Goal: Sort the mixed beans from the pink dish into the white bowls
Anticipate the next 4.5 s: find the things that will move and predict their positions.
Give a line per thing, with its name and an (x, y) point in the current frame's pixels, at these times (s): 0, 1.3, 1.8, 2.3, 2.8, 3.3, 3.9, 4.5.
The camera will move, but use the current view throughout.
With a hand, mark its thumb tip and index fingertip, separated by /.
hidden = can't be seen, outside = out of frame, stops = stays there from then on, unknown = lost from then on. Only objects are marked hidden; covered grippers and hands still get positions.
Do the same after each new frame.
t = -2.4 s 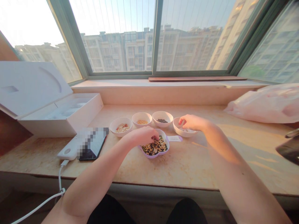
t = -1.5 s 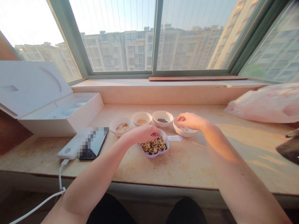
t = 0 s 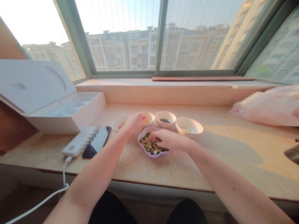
left hand: (143, 120)/(144, 125) (153, 134)/(157, 137) (147, 141)/(155, 146) (147, 137)/(156, 142) unknown
right hand: (158, 143)/(153, 145) (168, 118)/(164, 118) (167, 120)/(164, 119) (167, 120)/(164, 119) (166, 120)/(163, 118) (158, 132)/(157, 136) (160, 135)/(156, 136) (154, 130)/(154, 129)

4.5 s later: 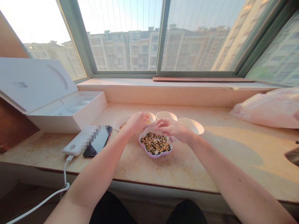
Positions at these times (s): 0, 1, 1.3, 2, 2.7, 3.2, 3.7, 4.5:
white bean: (156, 128) (184, 121) hidden hidden hidden hidden hidden hidden
left hand: (146, 119)/(149, 122) (152, 135)/(158, 141) (154, 137)/(157, 143) (153, 133)/(160, 138) (153, 121)/(161, 119) (157, 121)/(163, 119) unknown
right hand: (155, 130)/(155, 129) (189, 123)/(183, 122) (189, 125)/(182, 123) (185, 123)/(181, 121) (167, 119)/(166, 121) (158, 119)/(158, 126) (170, 118)/(166, 116) (166, 119)/(163, 120)

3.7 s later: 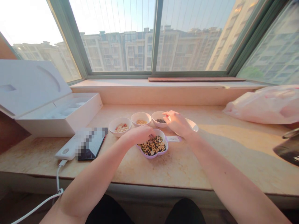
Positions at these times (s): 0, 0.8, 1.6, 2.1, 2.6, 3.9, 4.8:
white bean: hidden hidden (151, 137) hidden hidden (172, 111) hidden
right hand: (165, 118)/(162, 116) (161, 119)/(159, 120) (160, 137)/(153, 140) (159, 137)/(151, 139) (157, 136)/(150, 138) (172, 113)/(171, 113) (178, 123)/(176, 123)

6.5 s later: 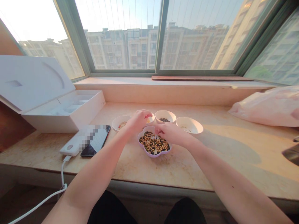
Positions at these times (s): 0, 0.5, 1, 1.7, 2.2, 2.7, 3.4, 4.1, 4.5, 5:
left hand: (147, 118)/(152, 119) (144, 119)/(147, 121) (145, 119)/(148, 120) (145, 120)/(148, 121) (151, 127)/(154, 131) unknown
right hand: (161, 134)/(157, 137) (160, 133)/(156, 136) (159, 134)/(155, 137) (156, 134)/(148, 134) (181, 119)/(180, 120) (188, 124)/(183, 124) (181, 123)/(179, 123) (163, 125)/(165, 126) (160, 135)/(154, 138) (159, 135)/(154, 138)

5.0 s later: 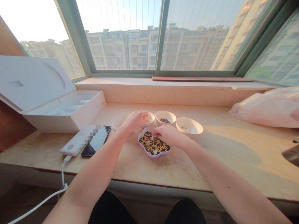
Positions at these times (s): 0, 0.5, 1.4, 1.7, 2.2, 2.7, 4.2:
white bean: (153, 138) (165, 131) (186, 119) hidden hidden hidden hidden
yellow bean: hidden hidden hidden hidden (156, 136) (137, 120) hidden
left hand: (144, 119)/(147, 120) (147, 121)/(150, 123) (150, 139)/(152, 144) (151, 139)/(154, 144) (153, 136)/(155, 139) (134, 122)/(136, 123) (150, 124)/(146, 128)
right hand: (159, 135)/(154, 138) (156, 136)/(153, 139) (189, 124)/(186, 124) (188, 122)/(185, 122) (187, 123)/(186, 123) (171, 119)/(171, 118) (151, 142)/(149, 145)

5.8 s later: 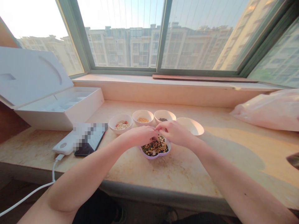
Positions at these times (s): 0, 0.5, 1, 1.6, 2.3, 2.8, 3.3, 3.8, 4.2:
white bean: hidden hidden hidden hidden (151, 132) (164, 118) (187, 121) hidden hidden
right hand: (161, 131)/(155, 133) (161, 131)/(156, 134) (160, 131)/(158, 135) (155, 134)/(152, 140) (152, 131)/(152, 134) (163, 119)/(170, 120) (191, 125)/(187, 125) (187, 124)/(183, 125) (183, 122)/(182, 124)

